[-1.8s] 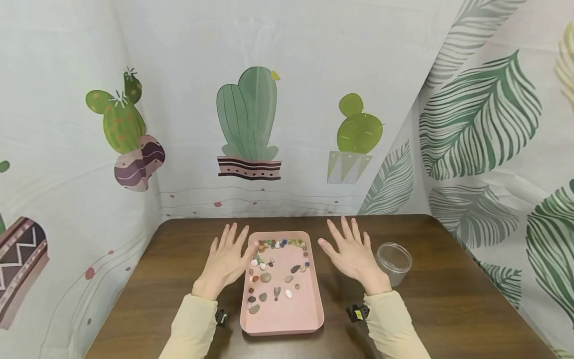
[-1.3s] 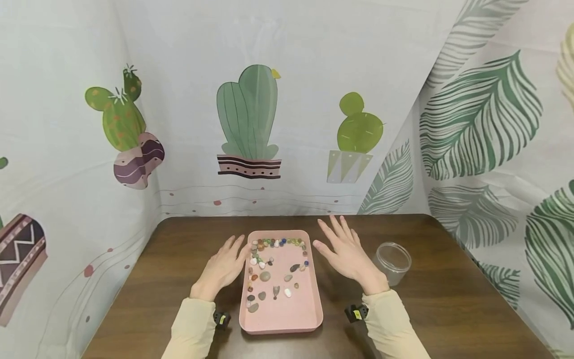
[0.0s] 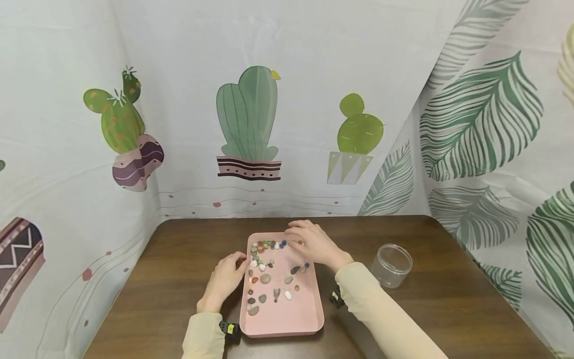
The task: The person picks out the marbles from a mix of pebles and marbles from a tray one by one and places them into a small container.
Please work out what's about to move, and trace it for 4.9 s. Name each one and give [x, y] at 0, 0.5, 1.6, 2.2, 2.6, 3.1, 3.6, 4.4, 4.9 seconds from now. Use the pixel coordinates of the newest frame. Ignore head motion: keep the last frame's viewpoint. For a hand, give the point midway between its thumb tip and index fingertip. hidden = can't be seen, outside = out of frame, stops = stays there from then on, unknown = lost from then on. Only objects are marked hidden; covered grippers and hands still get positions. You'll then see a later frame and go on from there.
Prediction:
green glass marble: [259, 261] [259, 261] [259, 258] [262, 254] [272, 251] [289, 250] [307, 250] [366, 236] [389, 243]
right hand: [288, 240] [270, 244] [261, 264] [264, 257] [274, 253] [291, 254] [310, 252] [369, 239] [393, 244]

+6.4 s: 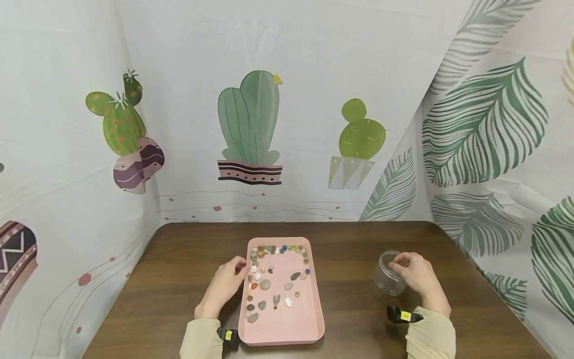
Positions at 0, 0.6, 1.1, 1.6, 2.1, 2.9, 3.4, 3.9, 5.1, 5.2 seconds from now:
dark blue marble: [308, 271] [308, 271] [308, 271] [308, 271] [308, 271] [308, 270] [307, 269] [306, 261] [356, 244] [361, 241]
right hand: [395, 264] [396, 258] [394, 246] [342, 249] [317, 264] [310, 270] [309, 270] [311, 262] [358, 245] [364, 245]

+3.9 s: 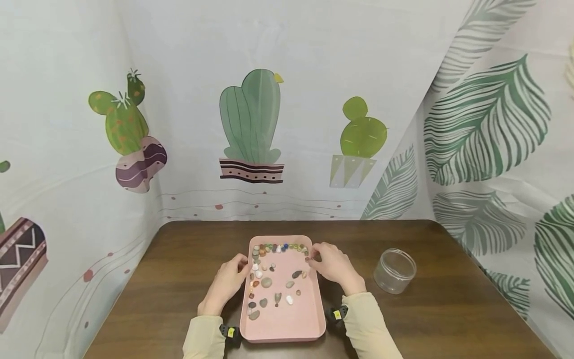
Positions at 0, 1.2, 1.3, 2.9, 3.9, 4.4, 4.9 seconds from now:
dark blue marble: [308, 259] [356, 242] [362, 240] [391, 262] hidden hidden hidden
right hand: [312, 261] [359, 243] [365, 243] [394, 263] [399, 255] [380, 237] [331, 247]

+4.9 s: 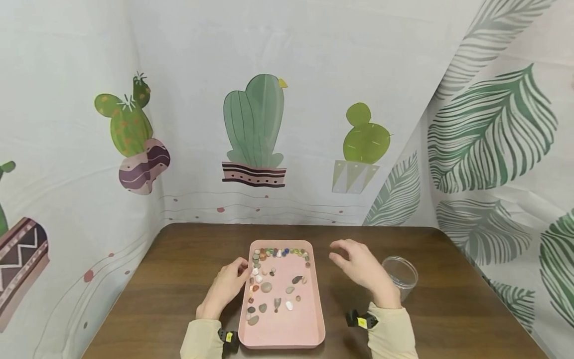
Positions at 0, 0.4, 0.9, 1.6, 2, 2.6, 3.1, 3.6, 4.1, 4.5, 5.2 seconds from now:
gray-green glass marble: [308, 264] [308, 264] [309, 262] [309, 258] [327, 252] [364, 245] [393, 250] [395, 262] [392, 269] hidden hidden
right hand: [332, 252] [309, 260] [309, 264] [313, 261] [328, 253] [367, 248] [396, 252] [400, 264] [395, 271] [396, 274] [404, 260]

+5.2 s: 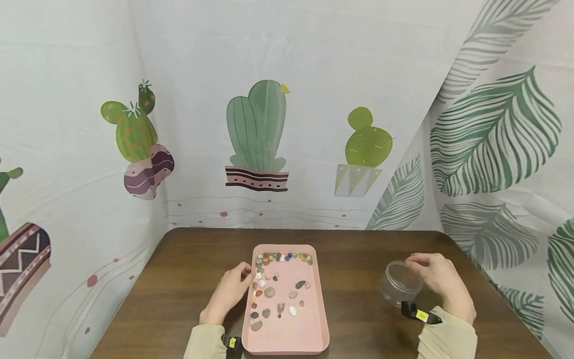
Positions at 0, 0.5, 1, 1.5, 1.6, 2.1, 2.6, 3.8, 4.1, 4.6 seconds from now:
greenish glass marble: [309, 262] [309, 262] [309, 262] [309, 262] [310, 261] [313, 257] [336, 249] [398, 258] [400, 263] [398, 271]
right hand: [408, 263] [378, 245] [322, 256] [313, 262] [314, 263] [315, 261] [336, 251] [403, 260] [405, 266] [402, 273]

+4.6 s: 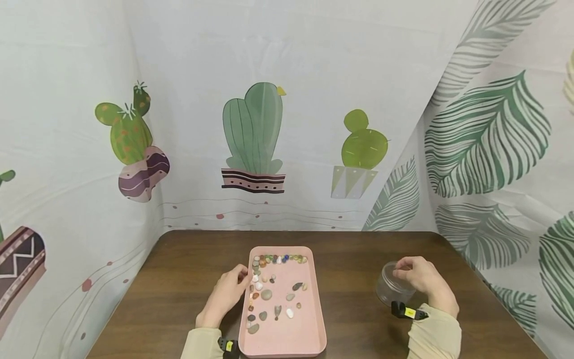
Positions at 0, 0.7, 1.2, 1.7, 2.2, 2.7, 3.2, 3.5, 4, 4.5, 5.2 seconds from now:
right hand: [398, 273] [396, 278] [394, 277] [402, 263] [378, 249] [341, 255] [326, 260] [315, 262] [306, 262] [303, 263] [297, 263]

